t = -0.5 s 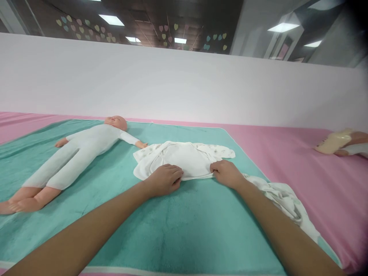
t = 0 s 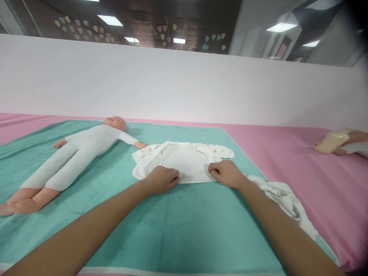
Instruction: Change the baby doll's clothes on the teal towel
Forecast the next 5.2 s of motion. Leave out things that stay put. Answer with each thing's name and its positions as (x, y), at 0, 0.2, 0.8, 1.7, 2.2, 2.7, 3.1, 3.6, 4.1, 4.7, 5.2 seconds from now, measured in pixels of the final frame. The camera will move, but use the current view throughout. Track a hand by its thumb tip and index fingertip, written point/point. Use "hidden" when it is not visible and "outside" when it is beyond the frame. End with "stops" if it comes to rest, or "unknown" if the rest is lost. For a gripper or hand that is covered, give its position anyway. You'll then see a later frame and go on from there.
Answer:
left hand: (179, 178)/(172, 181) (179, 178)/(172, 181) (180, 178)/(174, 183) (173, 163)/(173, 165) (170, 167)/(169, 159) (170, 165)/(172, 160) (169, 161)/(169, 167) (167, 161)/(169, 162) (169, 169)/(173, 162) stops
right hand: (214, 171)/(212, 175) (209, 170)/(213, 177) (181, 173)/(184, 160) (162, 167)/(157, 160) (177, 152)/(182, 146) (173, 155)/(176, 148) (168, 163)/(166, 152) (167, 168)/(163, 164) (185, 162)/(189, 154) (190, 157)/(193, 152) (190, 158)/(192, 155)

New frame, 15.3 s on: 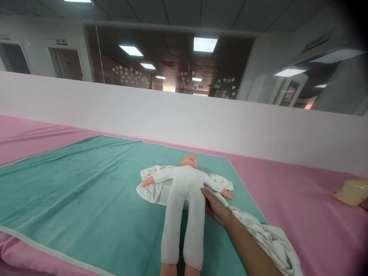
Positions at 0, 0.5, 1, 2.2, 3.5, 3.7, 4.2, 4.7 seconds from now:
baby doll with white cloth body: (187, 190) (187, 189) (184, 189) (189, 192) (182, 188) (181, 187) (179, 188) (176, 187)
white patterned baby shirt: (163, 190) (163, 190) (163, 190) (162, 188) (167, 177) (165, 177) (162, 178) (162, 178)
right hand: (202, 188)/(196, 187) (202, 188)/(197, 188) (176, 178)/(175, 173) (172, 171)/(173, 170) (192, 180)/(196, 178) (189, 182)/(193, 176) (185, 184)/(188, 176) (182, 185)/(184, 176)

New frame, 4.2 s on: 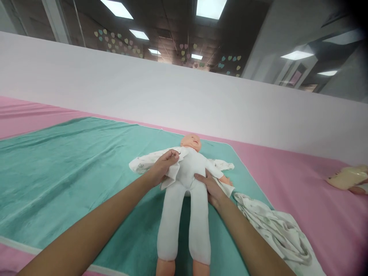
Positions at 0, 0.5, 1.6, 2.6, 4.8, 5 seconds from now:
baby doll with white cloth body: (188, 177) (185, 177) (189, 177) (189, 175) (201, 181) (191, 185)
white patterned baby shirt: (171, 167) (169, 167) (180, 169) (180, 170) (181, 182) (190, 183)
left hand: (180, 157)/(179, 160) (175, 161)/(176, 154) (154, 158)/(155, 159) (156, 156)/(157, 160) (204, 164)/(207, 157) (212, 168)/(217, 156)

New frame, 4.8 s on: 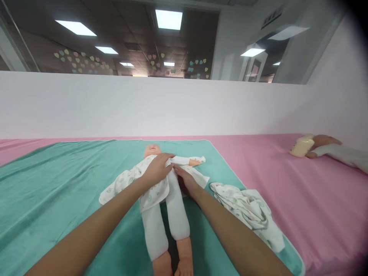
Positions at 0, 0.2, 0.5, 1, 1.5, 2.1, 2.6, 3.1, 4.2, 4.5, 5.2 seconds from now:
baby doll with white cloth body: (160, 182) (158, 188) (154, 188) (149, 191) (155, 184) (158, 184) (154, 187) (159, 188) (160, 185) (161, 180) (164, 177)
white patterned baby shirt: (152, 188) (163, 186) (177, 185) (180, 179) (182, 174) (176, 176) (158, 177) (159, 181) (158, 175) (160, 171) (162, 168)
left hand: (172, 165)/(175, 158) (185, 167)/(188, 155) (182, 160)/(185, 157) (179, 163)/(180, 160) (187, 168)/(177, 165) (186, 165)/(181, 160) (160, 155)/(162, 160) (164, 165)/(172, 166) (141, 174)/(141, 172) (153, 166)/(147, 160) (132, 170)/(131, 164)

